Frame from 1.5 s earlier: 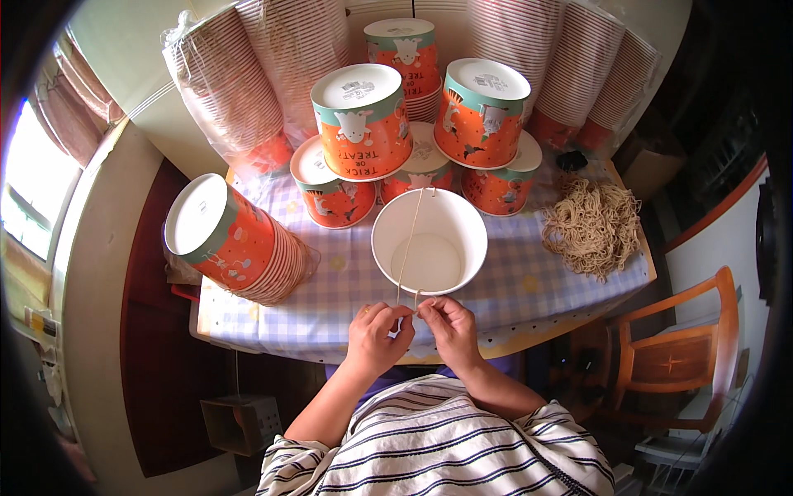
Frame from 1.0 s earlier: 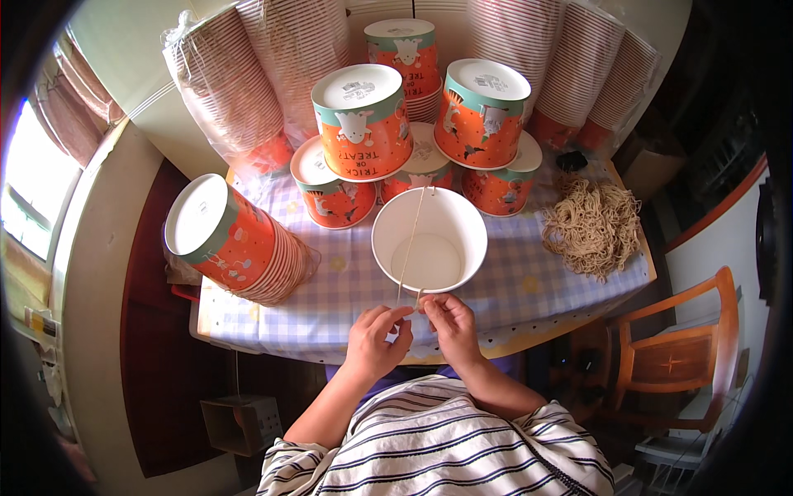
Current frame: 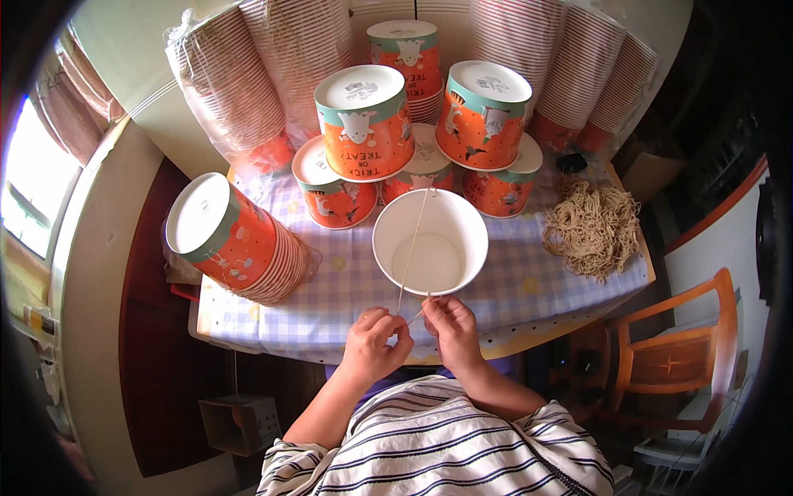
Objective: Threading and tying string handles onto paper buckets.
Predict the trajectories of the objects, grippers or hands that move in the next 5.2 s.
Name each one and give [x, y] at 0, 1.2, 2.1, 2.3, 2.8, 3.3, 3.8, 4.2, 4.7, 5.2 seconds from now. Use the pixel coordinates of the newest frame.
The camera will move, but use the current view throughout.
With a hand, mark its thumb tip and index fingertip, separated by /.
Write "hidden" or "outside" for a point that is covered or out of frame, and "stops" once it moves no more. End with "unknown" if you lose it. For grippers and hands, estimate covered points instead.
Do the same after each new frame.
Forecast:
beige string handle: [408, 260] [376, 258] [380, 260] [379, 261] [388, 262] [388, 262] [389, 260] [405, 260] [405, 236] [488, 226]
left hand: [399, 329]/[401, 324] [415, 318]/[419, 307] [420, 325]/[424, 317] [418, 326]/[424, 321] [420, 332]/[426, 329] [421, 332]/[428, 328] [424, 333]/[430, 329] [416, 335]/[424, 327] [380, 294]/[388, 269] [392, 289]/[397, 279]
right hand: [426, 304]/[422, 304] [427, 306]/[424, 302] [428, 306]/[425, 304] [429, 300]/[425, 300] [431, 294]/[429, 300] [431, 292]/[431, 300] [431, 290]/[431, 297] [448, 289]/[448, 290] [425, 243]/[407, 227] [502, 228]/[502, 225]

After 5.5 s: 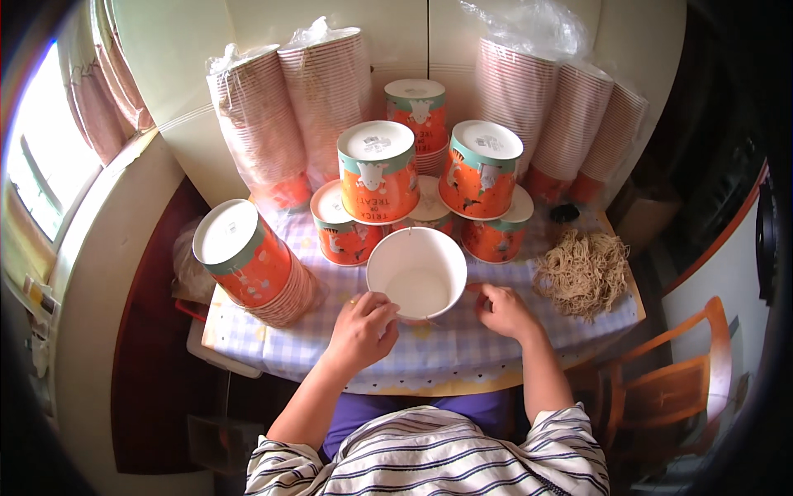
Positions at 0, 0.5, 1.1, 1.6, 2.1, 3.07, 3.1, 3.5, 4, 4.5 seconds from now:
orange paper bucket: [416, 274] [417, 272] [418, 273] [420, 275] [419, 273] [400, 308] [399, 312] [394, 308] [387, 301] [383, 297]
left hand: [390, 324]/[397, 311] [422, 321]/[422, 310] [419, 322]/[421, 315] [417, 325]/[422, 315] [420, 327]/[436, 309] [357, 302]/[370, 289] [359, 297]/[370, 282] [436, 346]/[438, 325] [421, 345]/[427, 332] [427, 327]/[430, 314]
right hand: [480, 306]/[474, 292] [433, 323]/[437, 315] [423, 327]/[422, 324] [418, 331]/[418, 326] [420, 330]/[421, 325] [467, 296]/[466, 292] [463, 296]/[462, 291] [451, 324]/[448, 318] [430, 332]/[431, 328] [425, 331]/[422, 325]

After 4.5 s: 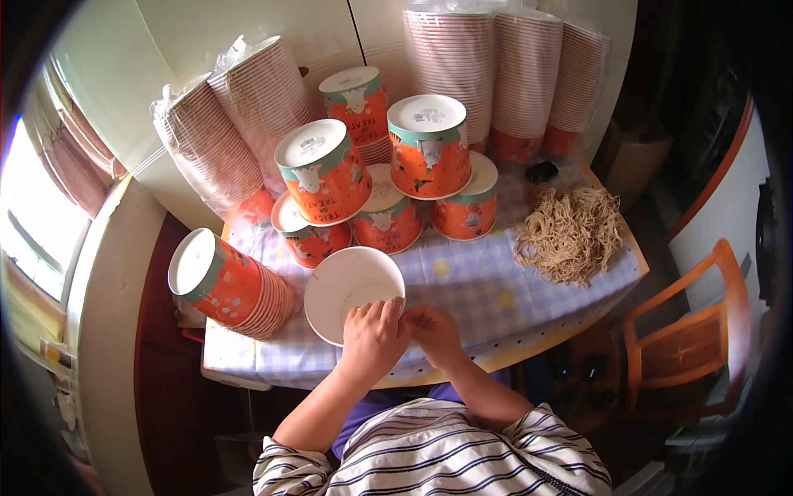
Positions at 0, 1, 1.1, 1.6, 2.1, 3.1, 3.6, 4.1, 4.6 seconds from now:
orange paper bucket: [354, 295] [356, 290] [359, 289] [360, 287] [341, 251] [209, 272] [209, 277] stops
left hand: [399, 320]/[399, 306] [404, 329]/[391, 296] [397, 333]/[385, 298] [360, 332]/[359, 322] [322, 345]/[308, 334] [373, 312]/[372, 303] stops
right hand: [403, 323]/[399, 316] [401, 321]/[402, 316] [404, 321]/[406, 314] [395, 342]/[419, 304] [402, 289]/[403, 275] [210, 248]/[208, 251] [202, 263]/[202, 264] [214, 267]/[214, 266] [220, 272]/[211, 264]

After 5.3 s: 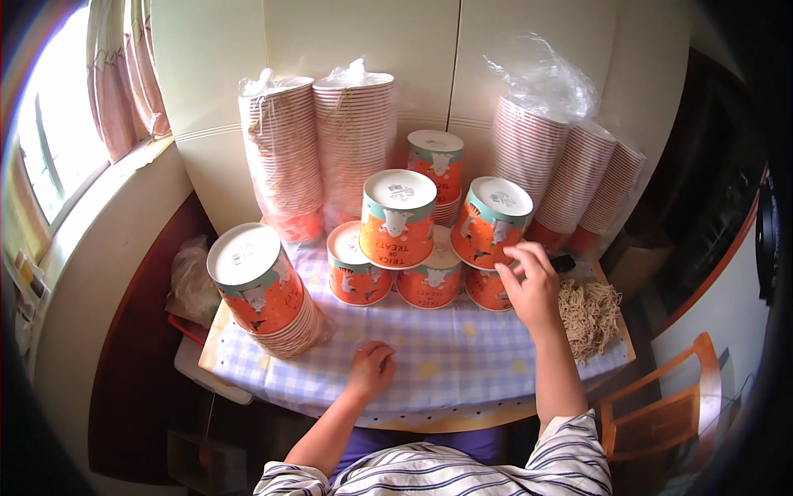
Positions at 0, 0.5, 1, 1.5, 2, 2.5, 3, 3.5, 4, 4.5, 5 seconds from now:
orange paper bucket: [398, 219] [401, 214] [429, 337] stops
left hand: [390, 357]/[392, 352] [389, 358]/[392, 352] [367, 338]/[373, 328] [381, 341]/[375, 320] [394, 337]/[386, 321] [395, 336]/[384, 320] [386, 337]/[382, 327] [370, 350]/[375, 345] stops
right hand: [496, 267]/[504, 251] [412, 237]/[420, 215] [480, 333]/[467, 334] [536, 335]/[536, 331] [642, 484]/outside [612, 495]/[611, 492] [508, 445]/[519, 431] [555, 325]/[555, 326] [535, 306]/[533, 304] [539, 299]/[541, 300] [527, 305]/[529, 302]

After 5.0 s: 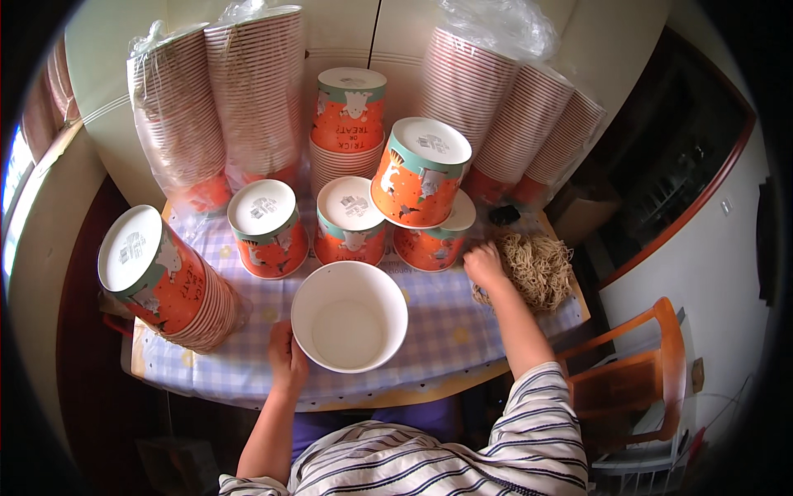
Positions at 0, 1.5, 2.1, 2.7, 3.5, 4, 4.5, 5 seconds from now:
beige string handle: hidden [459, 284] [472, 287] [492, 292] [409, 352] [398, 370] [401, 378] [403, 399]
left hand: [297, 330]/[300, 325] [292, 328]/[297, 322] [260, 336]/[260, 325] [378, 329]/[380, 310] [405, 358]/[409, 359] [392, 373]/[393, 371] [390, 385]/[394, 379] [393, 405]/[396, 398]
right hand: [465, 260]/[467, 257] [474, 265]/[467, 267] [472, 266]/[471, 263] [497, 251]/[488, 251] [417, 361]/[404, 342] [409, 371]/[407, 365] [407, 378]/[408, 373] [409, 398]/[410, 393]

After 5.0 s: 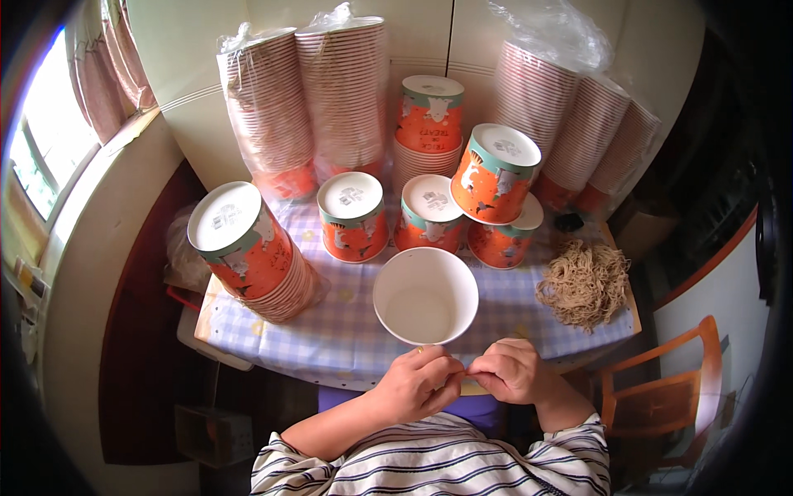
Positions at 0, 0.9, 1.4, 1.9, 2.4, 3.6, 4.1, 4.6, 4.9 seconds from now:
orange paper bucket: [425, 296] [425, 296] [425, 296] [421, 298] [432, 302] [433, 302] [430, 300] [436, 306] [444, 285]
beige string handle: [466, 373] [463, 382] [462, 376] [452, 303] [407, 281] [455, 274] [408, 307] [384, 335] [401, 327]
left hand: [455, 379]/[460, 371] [456, 387]/[456, 382] [452, 386]/[455, 378] [400, 254]/[393, 239] [383, 285]/[390, 283] [378, 287]/[382, 280] [366, 316]/[372, 319] [375, 344]/[384, 348] [394, 343]/[401, 344]
right hand: [470, 375]/[473, 366] [466, 384]/[471, 378] [466, 381]/[469, 375] [459, 303]/[461, 302] [411, 281]/[410, 278] [395, 281]/[392, 281] [424, 322]/[425, 317] [390, 377]/[387, 372] [407, 356]/[406, 348]

